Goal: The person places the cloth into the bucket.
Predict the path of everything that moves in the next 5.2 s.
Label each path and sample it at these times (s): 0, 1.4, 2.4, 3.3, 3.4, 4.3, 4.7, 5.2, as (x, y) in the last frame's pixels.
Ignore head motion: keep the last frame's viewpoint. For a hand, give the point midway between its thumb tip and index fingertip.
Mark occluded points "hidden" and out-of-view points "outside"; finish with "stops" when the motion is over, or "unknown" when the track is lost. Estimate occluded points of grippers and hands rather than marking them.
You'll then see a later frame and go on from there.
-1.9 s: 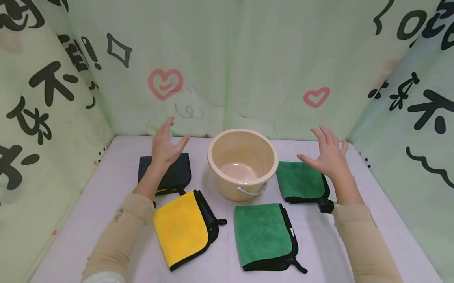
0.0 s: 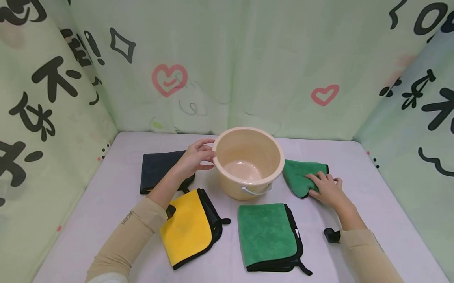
green cloth with black trim: (305, 178) (279, 132) (241, 152) (240, 160) (240, 161) (241, 163) (245, 163) (245, 163)
right hand: (311, 182) (294, 138) (249, 162) (245, 170) (245, 170) (245, 167) (253, 155) (286, 178)

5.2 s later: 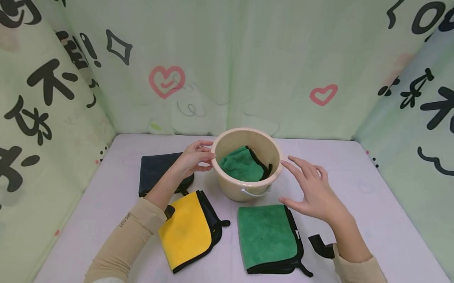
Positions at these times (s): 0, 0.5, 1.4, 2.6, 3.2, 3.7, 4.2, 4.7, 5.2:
green cloth with black trim: (270, 239) (270, 239) (268, 239) (268, 229) (285, 220) (305, 204) (307, 181) (280, 157) (251, 151)
right hand: (285, 179) (288, 220) (274, 239) (278, 229) (298, 217) (322, 205) (325, 183) (297, 158) (268, 153)

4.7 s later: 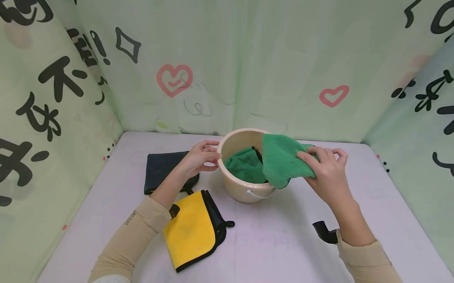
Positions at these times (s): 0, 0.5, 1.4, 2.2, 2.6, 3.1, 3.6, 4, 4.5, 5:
green cloth with black trim: (287, 159) (258, 152) (244, 159) (244, 161) stops
right hand: (305, 161) (275, 155) (252, 162) (252, 170) (252, 172) (264, 148) (302, 134) (293, 149) (291, 151) (290, 151)

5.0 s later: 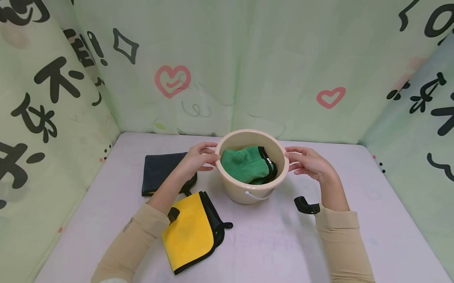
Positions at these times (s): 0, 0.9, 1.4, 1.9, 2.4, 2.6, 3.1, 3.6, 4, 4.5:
yellow cloth with black trim: (190, 231) (190, 231) (190, 231) (191, 230) (192, 228) (192, 226) (192, 223) (188, 203) (185, 176) (211, 152)
left hand: (225, 150) (197, 206) (190, 231) (192, 231) (193, 229) (193, 228) (191, 223) (185, 205) (179, 183) (205, 161)

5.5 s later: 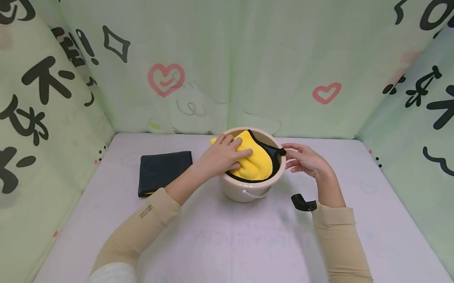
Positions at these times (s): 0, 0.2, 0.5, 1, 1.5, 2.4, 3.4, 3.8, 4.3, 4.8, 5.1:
dark gray folded cloth: (165, 171) (165, 171) (165, 171) (165, 171) (165, 171) (165, 171) (168, 172) (169, 171) (169, 169) (169, 166) (172, 153)
left hand: (251, 158) (253, 160) (256, 166) (255, 170) (253, 166) (202, 149) (169, 182) (170, 181) (173, 178) (171, 171) (170, 159)

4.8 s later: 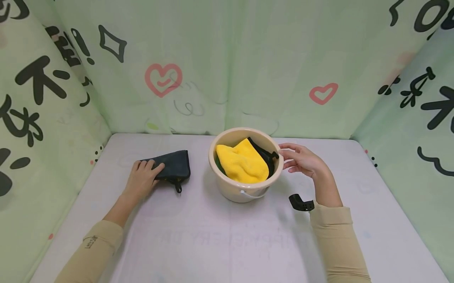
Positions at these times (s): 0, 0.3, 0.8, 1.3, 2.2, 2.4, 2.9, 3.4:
dark gray folded cloth: (167, 167) (169, 153) (188, 136) (226, 144) (247, 154) stops
left hand: (169, 171) (167, 159) (186, 140) (222, 146) (250, 161) (253, 164) (254, 168) (254, 170)

